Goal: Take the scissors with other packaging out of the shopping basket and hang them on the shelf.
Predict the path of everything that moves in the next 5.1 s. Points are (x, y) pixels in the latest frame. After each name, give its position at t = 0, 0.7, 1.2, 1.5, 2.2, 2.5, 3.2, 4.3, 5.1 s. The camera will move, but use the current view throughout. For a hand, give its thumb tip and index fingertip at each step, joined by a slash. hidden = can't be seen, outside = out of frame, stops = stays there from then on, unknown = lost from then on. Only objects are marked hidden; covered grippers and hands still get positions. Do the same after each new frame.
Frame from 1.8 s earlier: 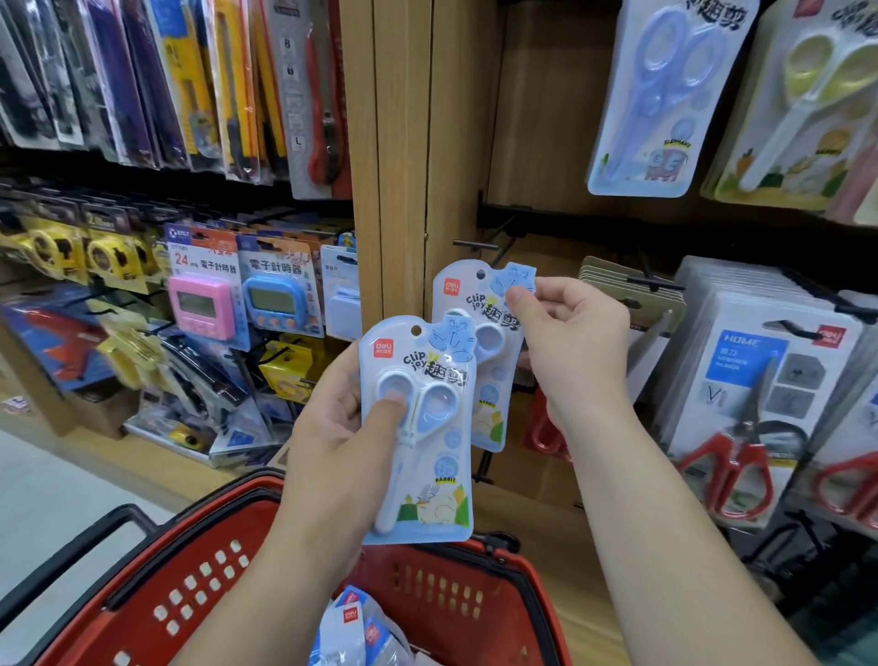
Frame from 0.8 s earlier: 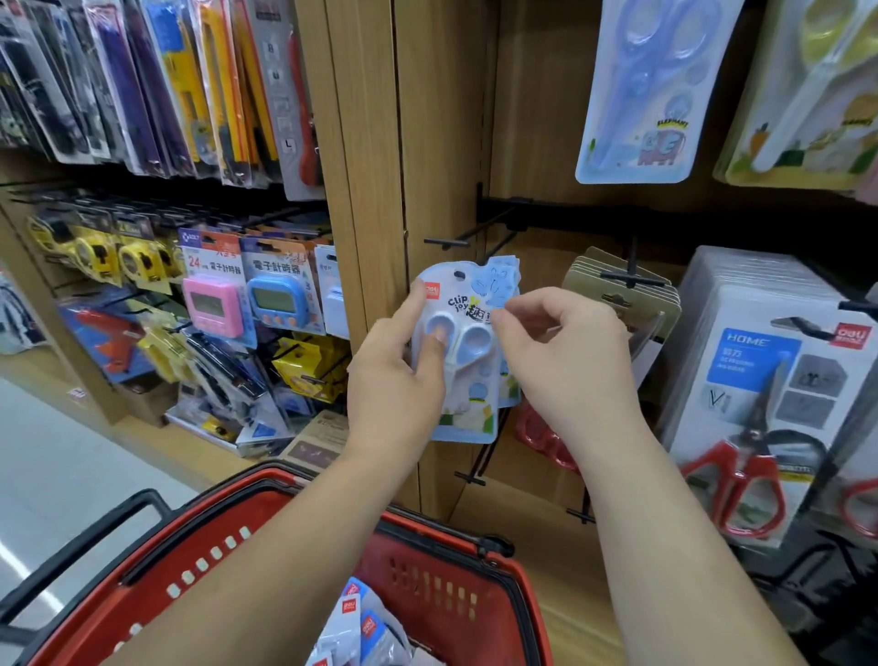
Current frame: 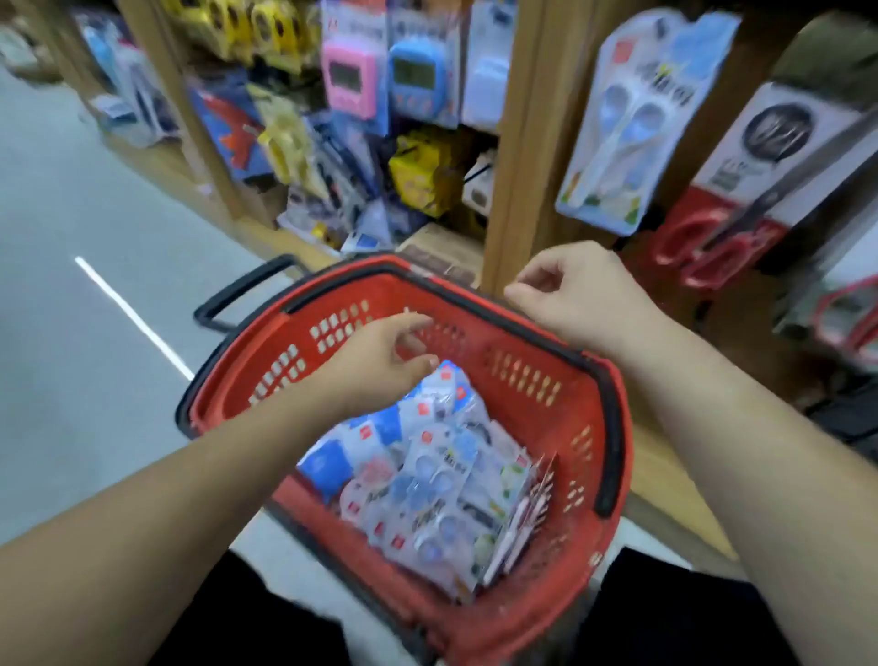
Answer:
blue children's scissors pack: hidden (427, 545) (440, 543) (447, 445) (486, 335) (513, 309) (644, 148) (660, 41) hidden
blue children's scissors pack: hidden hidden hidden hidden hidden hidden (489, 42) (625, 160) (659, 120)
blue children's scissors pack: hidden hidden hidden hidden (449, 336) (464, 317) (505, 203) (543, 196) (564, 168)
left hand: (427, 367)/(421, 332) (385, 481)/(380, 466) (426, 529)/(416, 497) (440, 416)/(420, 415) (460, 297)/(479, 304) (487, 289)/(484, 277) (495, 129)/(510, 99) (530, 140)/(539, 124) (574, 84)/(581, 20)
right hand: (499, 303)/(513, 316) (412, 514)/(424, 416) (459, 470)/(465, 464) (451, 378)/(461, 400) (500, 290)/(502, 275) (531, 264)/(528, 269) (660, 108)/(774, 18) (669, 94)/(654, 104) (705, 47)/(692, 69)

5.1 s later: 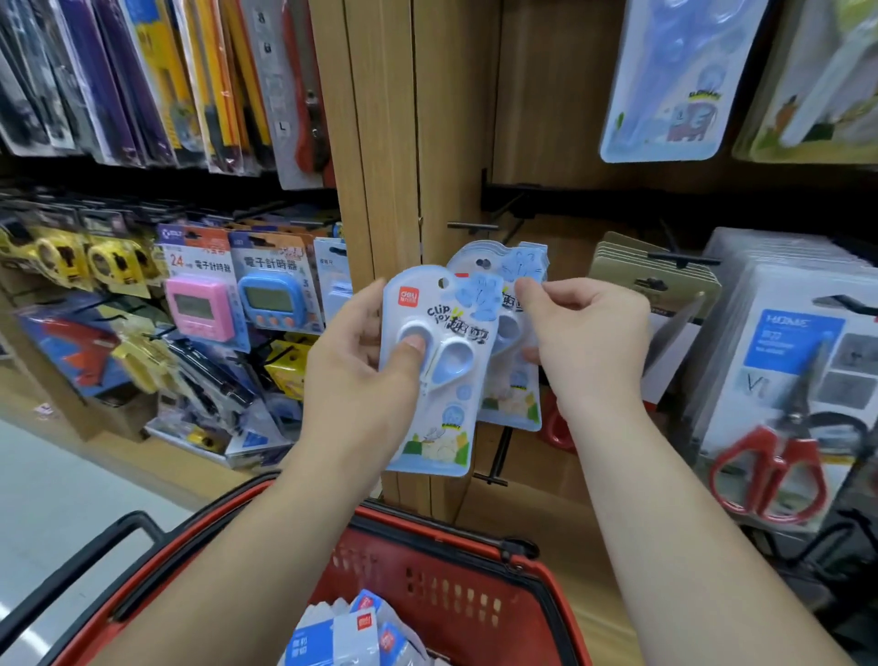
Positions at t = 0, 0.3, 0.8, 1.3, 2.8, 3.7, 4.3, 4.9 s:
blue children's scissors pack: (508, 336) (529, 347) hidden hidden hidden hidden hidden hidden
blue children's scissors pack: (436, 371) (468, 350) (491, 321) stops
blue children's scissors pack: hidden hidden hidden hidden outside outside (369, 616) (320, 574)
pink children's scissors pack: outside outside outside outside outside outside outside (475, 556)
pink children's scissors pack: hidden hidden hidden hidden hidden outside outside (402, 617)
left hand: (417, 324)/(406, 275) (447, 306)/(429, 266) (469, 304)/(455, 274) (332, 597)/(345, 567) outside outside/(402, 652) (363, 603)/(364, 573) (332, 554)/(331, 513)
right hand: (525, 274)/(520, 292) (563, 263)/(543, 300) (499, 318)/(504, 306) (393, 539)/(404, 529) outside (392, 654)/(418, 604) (413, 653)/(416, 608) (460, 527)/(472, 508)

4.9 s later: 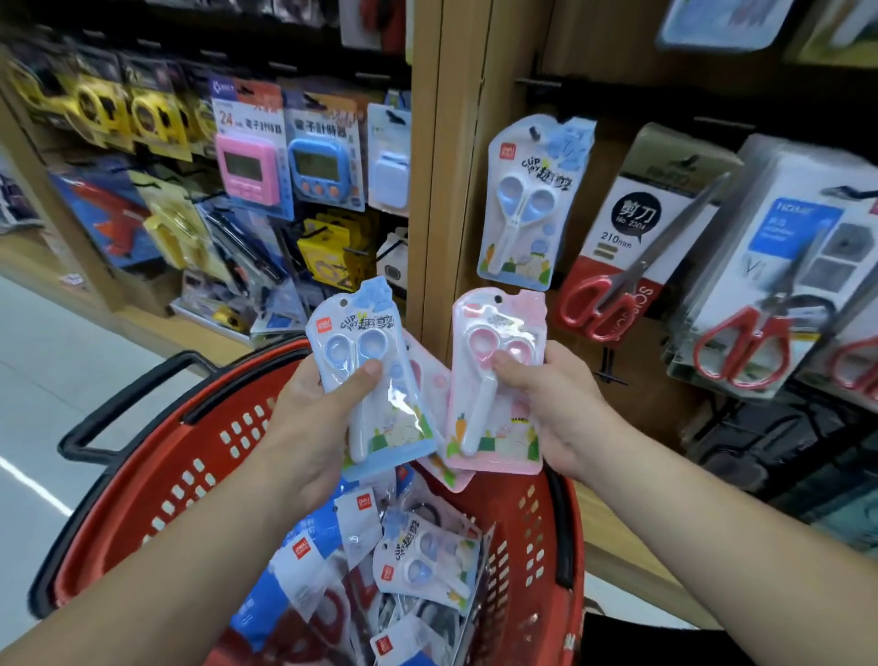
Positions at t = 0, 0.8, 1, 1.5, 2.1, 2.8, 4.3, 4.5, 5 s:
blue children's scissors pack: (370, 382) (420, 333) (425, 327) (425, 320) (420, 322) (402, 294) (447, 269) (481, 241) (526, 212)
pink children's scissors pack: (497, 382) (542, 213) (530, 196) (534, 190) (531, 203) (527, 193) hidden hidden hidden
pink children's scissors pack: (434, 419) (465, 409) (468, 395) (468, 384) (463, 386) (467, 370) (532, 210) (557, 201) hidden
left hand: (382, 365)/(378, 341) (434, 319)/(353, 231) (440, 310)/(356, 221) (440, 305)/(363, 222) (435, 303)/(356, 221) (416, 274)/(352, 210) (466, 248)/(427, 170) (494, 219)/(440, 142) (536, 213)/(484, 140)
right hand: (485, 363)/(494, 353) (527, 193)/(618, 128) (513, 185)/(592, 114) (521, 191)/(593, 129) (528, 194)/(588, 141) (463, 305)/(453, 264) (553, 182)/(592, 123) (559, 177)/(592, 127) (577, 192)/(576, 187)

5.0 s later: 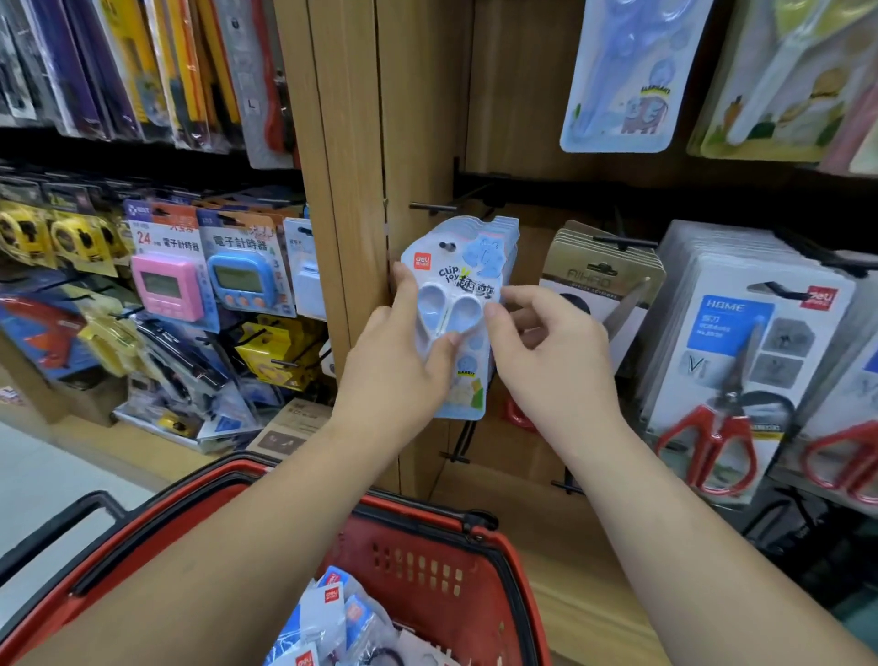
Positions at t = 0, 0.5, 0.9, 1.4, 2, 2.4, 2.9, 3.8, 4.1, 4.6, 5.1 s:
blue children's scissors pack: (456, 316) (470, 306) stops
blue children's scissors pack: outside outside outside outside outside outside outside outside (336, 622) (362, 617) (404, 636)
red household scissors on white card: (189, 635) (189, 635) (189, 635) (189, 635) (189, 635) (189, 635) (189, 635) (189, 635) (209, 624) (240, 607) (339, 580)
left hand: (459, 324)/(398, 253) (431, 408)/(417, 345) (273, 665)/(282, 645) outside outside/(359, 665) outside (323, 659)/(333, 663) (315, 642)/(320, 665) (222, 585)/(230, 630) (185, 655)/(212, 630) outside
right hand: (496, 305)/(497, 295) (452, 383)/(458, 402) (345, 627)/(366, 639) outside (459, 663)/(452, 662) (456, 656)/outside outside outside/(387, 658) (327, 604)/(337, 588) (349, 590)/(361, 580) (384, 536)/(358, 569)

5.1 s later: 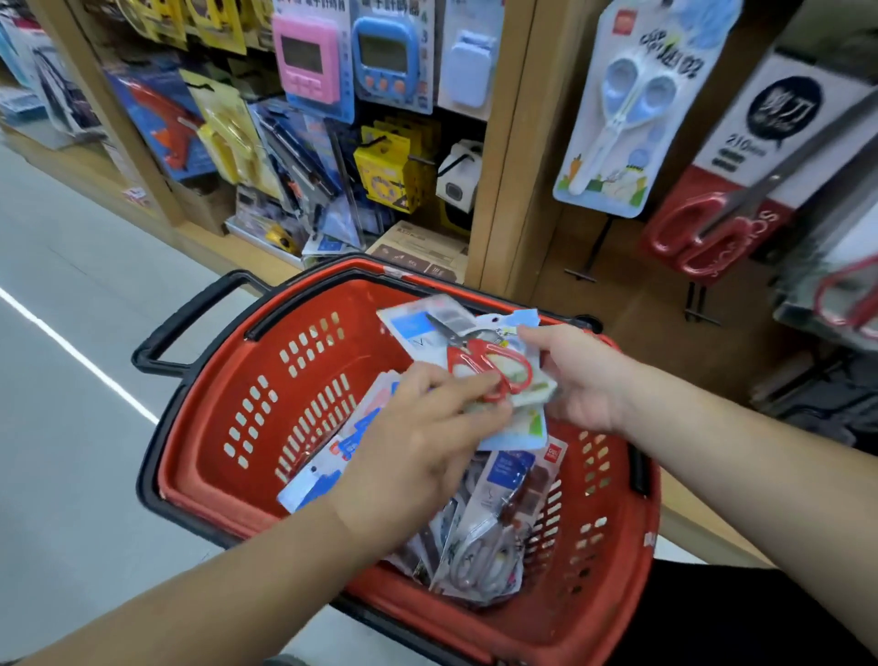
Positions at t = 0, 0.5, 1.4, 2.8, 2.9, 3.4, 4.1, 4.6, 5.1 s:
blue children's scissors pack: (519, 405) (539, 303) (607, 229) (635, 100) stops
red household scissors on white card: (466, 354) (493, 353) (474, 309) (663, 237) (671, 244) (844, 277) outside outside outside
left hand: (474, 414)/(505, 405) (489, 381)/(447, 350) (462, 303)/(459, 250) (642, 246)/(633, 135) (651, 257)/(646, 158) (758, 324)/(766, 273) outside outside outside
right hand: (513, 325)/(485, 348) (501, 338)/(499, 306) (616, 189)/(621, 168) (747, 111)/(738, 118) (766, 136)/(764, 135) outside outside outside outside

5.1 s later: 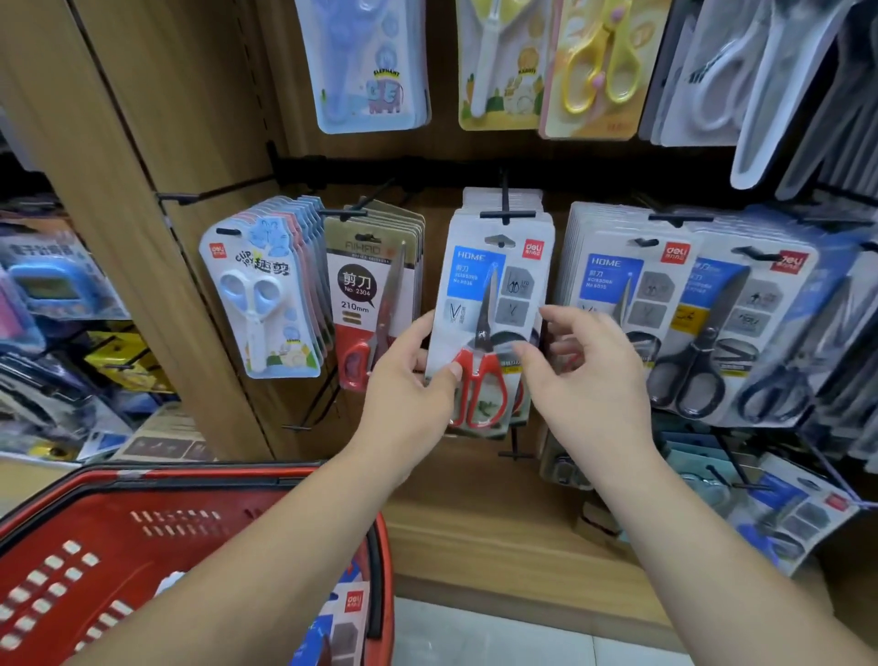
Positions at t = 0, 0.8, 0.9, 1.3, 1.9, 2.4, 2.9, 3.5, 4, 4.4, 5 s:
long red scissors in blue-white sleeves: hidden outside outside outside outside outside outside (34, 659) (171, 558) (179, 510) (487, 597)
long red scissors in blue-white sleeve: hidden hidden hidden hidden (173, 658) (173, 658) (160, 649) (217, 537) (283, 499) (309, 470) (621, 583)
left hand: (460, 355)/(455, 304) (281, 653)/(276, 647) (290, 643)/(296, 630) outside/(304, 662) outside outside (95, 658)/outside (111, 508)/(83, 463) (220, 538)/(211, 492) (240, 496)/(250, 447) (500, 581)/(481, 537)
right hand: (521, 341)/(536, 310) (299, 604)/(305, 600) (303, 595)/(306, 596) (308, 577)/(302, 576) (237, 648)/(237, 658) (211, 664)/outside outside/(211, 561) (146, 552)/(168, 496) (222, 478)/(264, 394) (283, 430)/(319, 386) (598, 538)/(648, 453)

